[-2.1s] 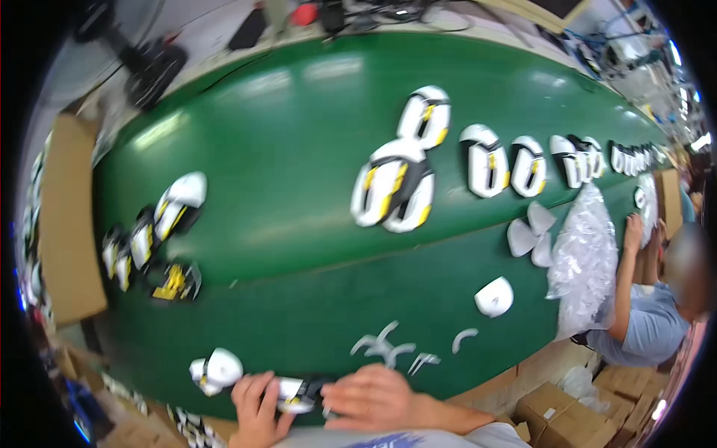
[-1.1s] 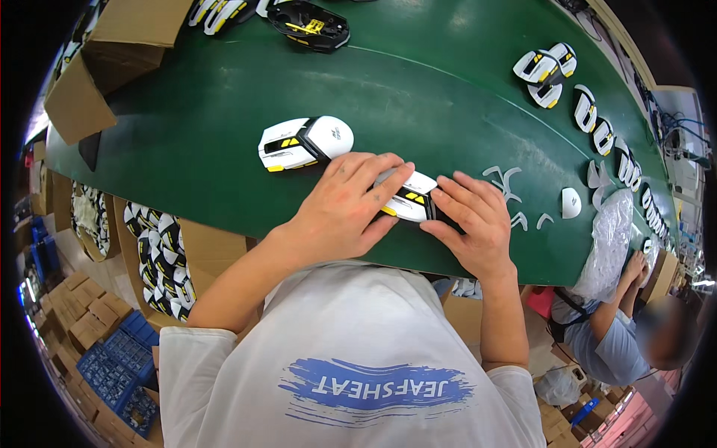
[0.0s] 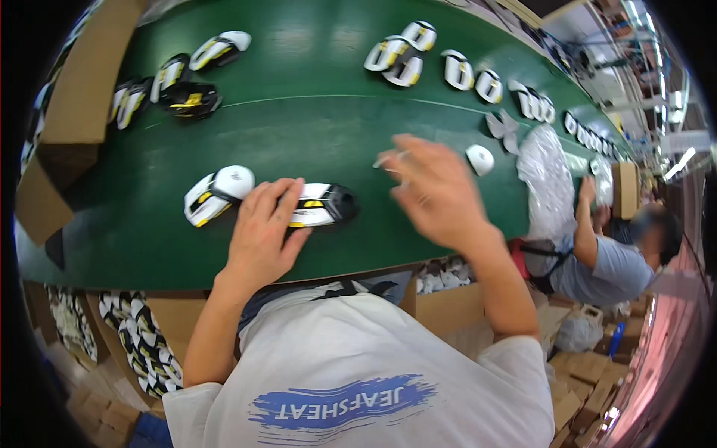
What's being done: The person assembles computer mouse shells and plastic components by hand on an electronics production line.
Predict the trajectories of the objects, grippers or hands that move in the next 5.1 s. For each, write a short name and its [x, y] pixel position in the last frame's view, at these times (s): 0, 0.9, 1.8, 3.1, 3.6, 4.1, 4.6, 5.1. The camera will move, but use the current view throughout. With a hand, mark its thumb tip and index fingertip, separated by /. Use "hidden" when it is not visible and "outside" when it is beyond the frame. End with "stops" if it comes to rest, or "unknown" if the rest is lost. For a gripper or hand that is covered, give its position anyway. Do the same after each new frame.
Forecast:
white, black and yellow mouse shell: [317, 205] [342, 209] [350, 212] [344, 205] stops
white mouse palm cover: [479, 159] [477, 166] [366, 208] [365, 209] [369, 205] [362, 205] [358, 203] [365, 204]
left hand: [298, 230]/[298, 182] [345, 231]/[343, 177] [345, 234]/[347, 180] [343, 223]/[330, 173] [347, 220]/[332, 167] [343, 221]/[329, 169] [340, 219]/[323, 171] [344, 220]/[330, 172]
right hand: [405, 189]/[389, 157] [469, 183]/[472, 148] [366, 229]/[359, 194] [379, 96]/[381, 57] [362, 80]/[366, 40] [397, 128]/[404, 162] [349, 101]/[352, 140] [405, 78]/[409, 136]

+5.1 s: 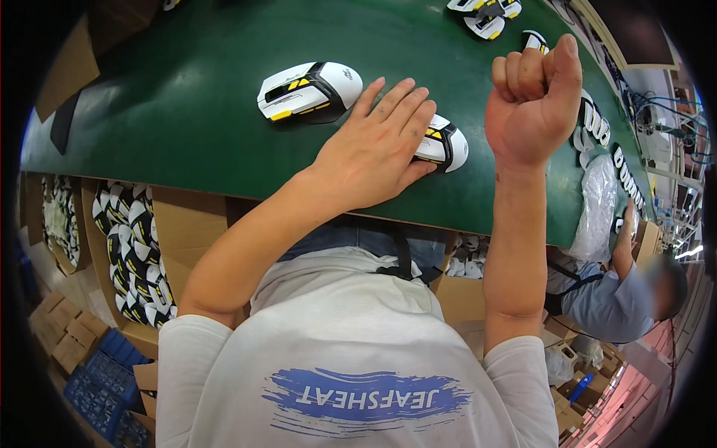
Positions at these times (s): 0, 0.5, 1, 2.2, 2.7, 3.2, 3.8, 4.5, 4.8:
white, black and yellow mouse shell: [435, 142] [390, 200] [155, 278] hidden hidden hidden hidden hidden hidden
white, black and yellow mouse shell with logo cover: [310, 92] [310, 92] [310, 92] [349, 93] [349, 88] [111, 244] hidden hidden hidden
white mouse palm cover: [459, 150] [440, 202] [150, 258] hidden hidden hidden hidden hidden hidden
white and yellow mouse shell with open black rear: outside outside outside outside outside outside outside [227, 64] [226, 73]
white, black and yellow mouse shell with logo cover: hidden hidden outside outside outside outside outside [306, 3] [312, 36]
left hand: [424, 162]/[429, 105] [398, 234]/[391, 157] [157, 281]/[145, 276] [358, 118]/[332, 46] [352, 112]/[335, 49] [116, 250]/[95, 239] [138, 155]/[117, 129] [214, 40]/[218, 34] outside
right hand: [571, 47]/[549, 96] [429, 219]/[401, 175] [384, 204]/[400, 199] outside outside [407, 193]/[397, 155] [367, 112]/[352, 71] [327, 9]/outside outside

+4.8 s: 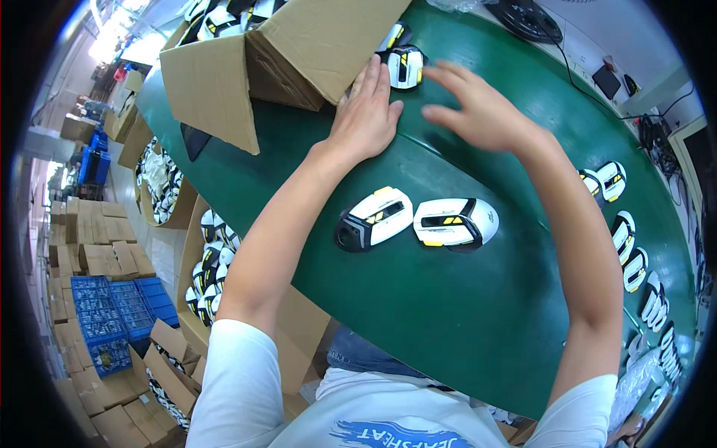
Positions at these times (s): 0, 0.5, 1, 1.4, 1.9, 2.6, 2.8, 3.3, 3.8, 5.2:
white, black and yellow mouse shell with logo cover: [456, 223] [456, 223] [456, 223] [456, 223] [456, 223] [456, 223] [456, 223] [456, 223] [456, 223] [475, 231]
white and yellow mouse shell with open black rear: [404, 67] [450, 71] [515, 120] [527, 132] [507, 256] [520, 274] stops
white and yellow mouse shell with open black rear: hidden hidden [417, 63] [447, 98] [445, 173] stops
white and yellow mouse shell with open black rear: [393, 37] hidden hidden hidden [415, 36] [478, 53] [477, 57] [345, 148] [355, 159] [355, 159]
white, black and yellow mouse shell with logo cover: [589, 185] [589, 185] [589, 185] [589, 185] [589, 185] [589, 185] [589, 185] [589, 185] [586, 236] [467, 442]
white, black and yellow mouse shell with logo cover: [611, 180] [611, 180] [611, 180] [611, 180] [611, 180] [611, 180] [611, 180] [611, 180] [611, 180] [603, 163]
left hand: [395, 100]/[383, 65] [432, 95]/[431, 58] [421, 86]/[429, 62] [436, 121]/[435, 64] [430, 70]/[406, 43] [478, 70]/[462, 23] [469, 69]/[471, 36] [333, 172]/[342, 121] [530, 223]/[549, 161] [459, 250]/[481, 204]
right hand: [428, 113]/[427, 69] [439, 81]/[445, 48] [511, 137]/[512, 86] [526, 160]/[531, 102] [500, 272]/[520, 233] [520, 295]/[525, 281] [522, 297]/[526, 282] [551, 185]/[584, 153] [555, 233]/[594, 181] [588, 167]/[600, 145]

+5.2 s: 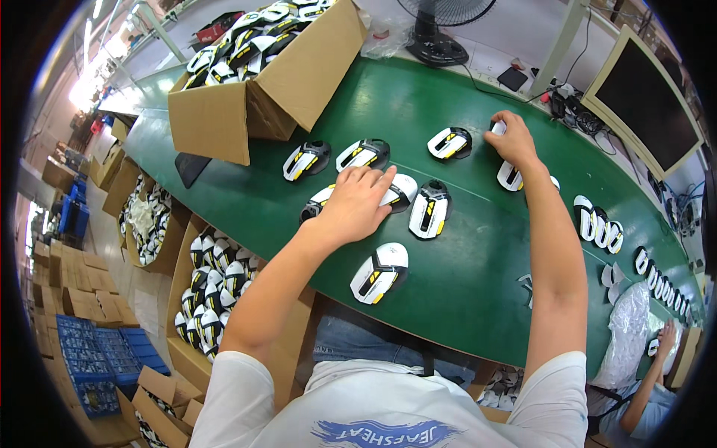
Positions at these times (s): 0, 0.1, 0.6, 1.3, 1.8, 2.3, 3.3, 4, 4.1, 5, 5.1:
white, black and yellow mouse shell with logo cover: [394, 192] [398, 185] [372, 252] [367, 247] [186, 323] [184, 295] hidden hidden hidden hidden hidden
white, black and yellow mouse shell with logo cover: [380, 273] [380, 273] [380, 273] [353, 295] [193, 323] [191, 288] hidden hidden hidden hidden hidden
white, black and yellow mouse shell with logo cover: [499, 130] [503, 128] [458, 277] [459, 298] [462, 290] [460, 288] [412, 287] [233, 262] hidden hidden hidden
white, black and yellow mouse shell with logo cover: [510, 176] [510, 176] [510, 176] [510, 176] [510, 176] [510, 176] [492, 159] [504, 153] [496, 149] [493, 144] [496, 139]
left hand: [387, 208]/[392, 171] [388, 203]/[395, 164] [383, 282]/[379, 246] [392, 307]/[378, 259] [210, 331]/[185, 323] [204, 303]/[185, 286] [403, 313]/[422, 284] [242, 268]/[233, 245] [234, 268]/[225, 250] [373, 251]/[382, 215] [423, 239]/[441, 201]
right hand: [485, 135]/[493, 118] [492, 136]/[502, 118] [437, 300]/[449, 268] [449, 320]/[451, 285] [445, 294]/[455, 260] [443, 318]/[458, 265] [472, 167]/[507, 143] [499, 168]/[518, 144] [485, 165]/[510, 142] [486, 165]/[510, 148] [486, 161]/[510, 148]

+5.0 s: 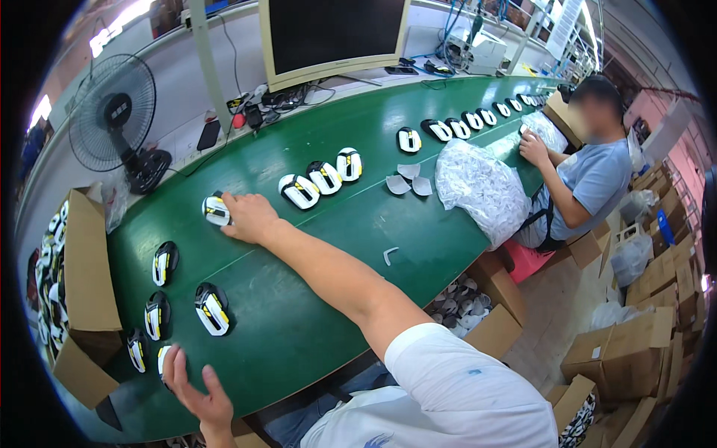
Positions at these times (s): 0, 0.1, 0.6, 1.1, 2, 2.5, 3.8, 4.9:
white and yellow mouse shell with open black rear: [165, 263] [165, 263] [165, 263] [165, 263] [165, 263] [165, 263] [165, 263] [134, 257]
white, black and yellow mouse shell with logo cover: [216, 209] [211, 206] [215, 213] [215, 216] [254, 322] [250, 349] hidden hidden
white, black and yellow mouse shell with logo cover: hidden hidden [240, 215] [236, 207] [290, 311] [290, 338] hidden hidden
left hand: [200, 371]/[174, 350] [213, 336]/[189, 307] [220, 233]/[201, 215] [219, 205]/[212, 198] [308, 329]/[271, 305] [302, 361]/[269, 333] [197, 445]/[177, 444] [136, 261]/[122, 247]
right hand: [224, 230]/[229, 198] [217, 230]/[227, 200] [243, 234]/[239, 197] [237, 226]/[241, 192] [326, 311]/[320, 308] [335, 280]/[325, 264] [362, 262]/[348, 236] [400, 197]/[407, 181]

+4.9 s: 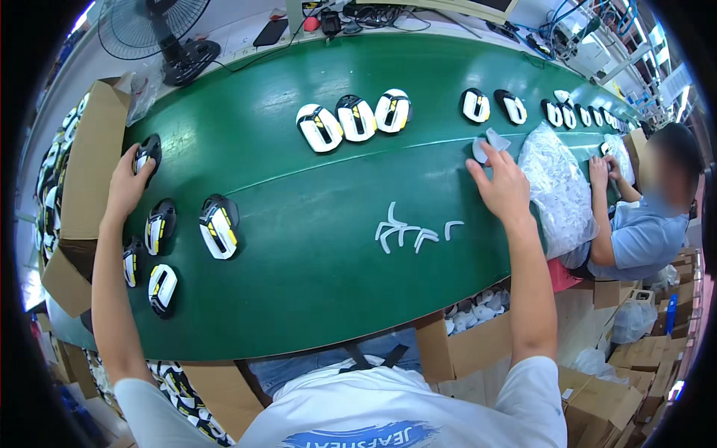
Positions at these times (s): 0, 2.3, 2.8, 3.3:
white and yellow mouse shell with open black rear: [146, 157] [314, 299] stops
white mouse palm cover: [481, 150] [374, 264] [426, 281] [407, 274]
grey V-shaped plastic strip: [450, 226] [450, 226] [450, 226] [469, 225]
right hand: [472, 166]/[484, 151] [400, 294]/[397, 259] [425, 299]/[421, 263] [467, 233]/[477, 211]

